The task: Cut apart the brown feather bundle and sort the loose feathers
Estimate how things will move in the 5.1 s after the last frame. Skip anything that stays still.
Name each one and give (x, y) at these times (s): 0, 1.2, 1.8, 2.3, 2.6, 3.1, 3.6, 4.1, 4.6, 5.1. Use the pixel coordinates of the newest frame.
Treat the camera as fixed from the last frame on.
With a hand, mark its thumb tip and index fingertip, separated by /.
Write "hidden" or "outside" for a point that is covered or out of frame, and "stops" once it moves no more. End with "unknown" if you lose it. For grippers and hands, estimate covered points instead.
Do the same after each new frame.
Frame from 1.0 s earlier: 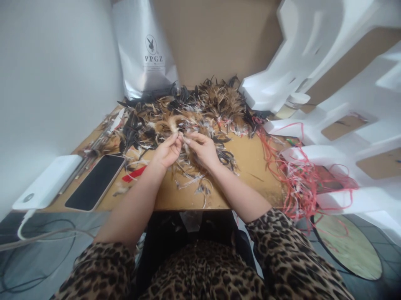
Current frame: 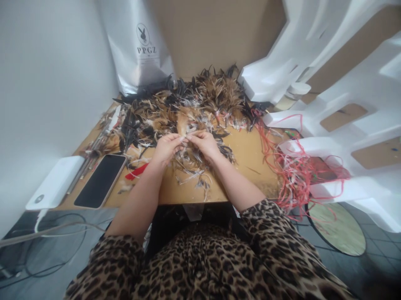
bunch of brown feathers: (182, 126) (190, 130) (179, 126) (183, 129) (186, 130) (186, 130) (189, 130) (173, 124) (175, 125) (179, 127)
gray-brown feather: hidden hidden (197, 152) (193, 132) (192, 132) (192, 133) hidden hidden hidden hidden
tan feather: hidden hidden hidden hidden hidden hidden hidden (188, 158) (199, 142) (194, 141)
left hand: (186, 139)/(184, 139) (190, 143)/(189, 142) (183, 137)/(181, 138) (186, 141)/(185, 141) (189, 142)/(187, 142) (189, 142)/(187, 143) (192, 144)/(190, 145) (181, 135)/(178, 137) (182, 137)/(180, 138) (185, 139)/(184, 139)
right hand: (186, 136)/(186, 138) (190, 134)/(191, 136) (198, 157)/(201, 158) (195, 134)/(197, 137) (190, 137)/(191, 140) (190, 137)/(193, 141) (188, 139)/(192, 141) (191, 156)/(194, 154) (201, 144)/(203, 144) (198, 145)/(200, 145)

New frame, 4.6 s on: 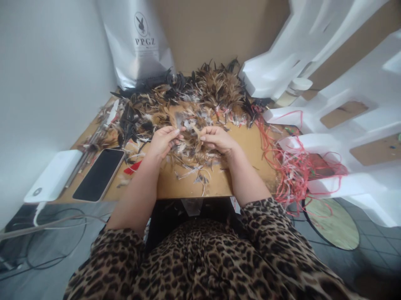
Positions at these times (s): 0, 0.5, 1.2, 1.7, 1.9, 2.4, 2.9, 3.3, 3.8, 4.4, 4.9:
bunch of brown feathers: (174, 119) (178, 121) (182, 122) (179, 120) (177, 119) (186, 123) (189, 124) (187, 124) (181, 125) (169, 121) (172, 120)
tan feather: (198, 137) (193, 136) (192, 131) (190, 126) (187, 127) hidden hidden hidden hidden hidden hidden
tan feather: hidden hidden hidden hidden hidden hidden hidden hidden hidden (183, 147) (185, 139)
left hand: (181, 132)/(179, 133) (184, 133)/(183, 134) (186, 135)/(183, 136) (184, 132)/(179, 134) (182, 130)/(178, 132) (188, 136)/(186, 138) (191, 139)/(190, 141) (190, 139)/(189, 140) (186, 137)/(185, 138) (177, 130)/(177, 130) (180, 133)/(180, 132)
right hand: (201, 139)/(202, 139) (197, 139)/(199, 140) (195, 133)/(198, 134) (196, 128)/(198, 127) (191, 132)/(192, 134) (188, 133)/(191, 136) (188, 134)/(190, 136) (187, 133)/(189, 134) (185, 140)/(184, 136) (186, 148)/(182, 144) (188, 139)/(188, 140)

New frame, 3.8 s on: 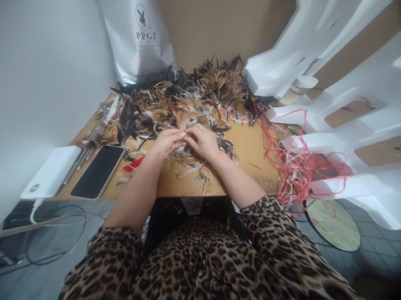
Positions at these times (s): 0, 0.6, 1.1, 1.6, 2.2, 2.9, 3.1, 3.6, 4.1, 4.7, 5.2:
bunch of brown feathers: (182, 122) (170, 117) (173, 116) (172, 115) (188, 120) (185, 119) (188, 120) (185, 119) (187, 122) (173, 116) (174, 117)
tan feather: hidden (184, 145) (186, 137) (188, 132) hidden hidden hidden hidden hidden hidden hidden
left hand: (186, 135)/(186, 135) (178, 127)/(177, 127) (181, 130)/(180, 129) (181, 128)/(180, 129) (189, 136)/(187, 137) (187, 133)/(185, 134) (190, 136)/(188, 137) (189, 134)/(187, 136) (190, 136)/(189, 138) (181, 127)/(180, 130) (183, 129)/(181, 130)
right hand: (185, 137)/(185, 134) (187, 145)/(182, 142) (188, 137)/(188, 138) (190, 132)/(191, 132) (192, 132)/(193, 131) (189, 135)/(189, 135) (190, 135)/(192, 134) (191, 129)/(194, 129) (190, 130)/(192, 132) (192, 143)/(186, 140) (195, 126)/(196, 129)

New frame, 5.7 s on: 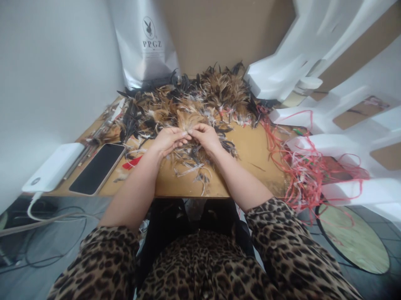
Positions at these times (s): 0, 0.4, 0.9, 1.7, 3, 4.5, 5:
bunch of brown feathers: (187, 121) (188, 121) (177, 117) (177, 117) (186, 120) (181, 118) (184, 118)
gray-brown feather: hidden hidden (195, 147) (198, 123) hidden hidden hidden
right hand: (187, 130)/(192, 132) (189, 129)/(193, 132) (201, 147)/(197, 147) (198, 129)/(200, 133) (189, 131)/(195, 133) (197, 124)/(199, 126) (191, 127)/(192, 129)

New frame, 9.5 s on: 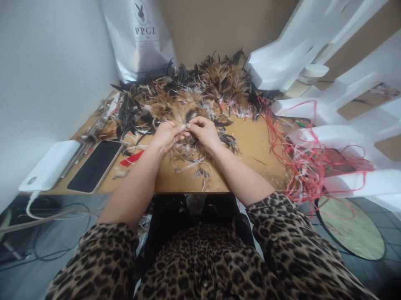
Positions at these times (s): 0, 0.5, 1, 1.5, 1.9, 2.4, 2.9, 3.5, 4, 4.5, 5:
bunch of brown feathers: (184, 112) (186, 113) (183, 112) (170, 111) (178, 111) (183, 114) (185, 112) (185, 112) (186, 113) (183, 112) (185, 115)
left hand: (189, 126)/(187, 128) (190, 128)/(188, 130) (186, 125)/(184, 128) (180, 122)/(179, 124) (185, 125)/(183, 127) (187, 127)/(186, 128) (188, 125)/(186, 128) (186, 125)/(184, 127) (189, 128)/(188, 128) (186, 126)/(184, 127) (190, 129)/(188, 134)
right hand: (187, 124)/(189, 125) (187, 123)/(193, 127) (188, 126)/(191, 127) (193, 135)/(192, 137) (194, 118)/(196, 120) (187, 125)/(189, 126) (188, 127)/(190, 128) (189, 123)/(193, 124) (190, 123)/(192, 125) stops

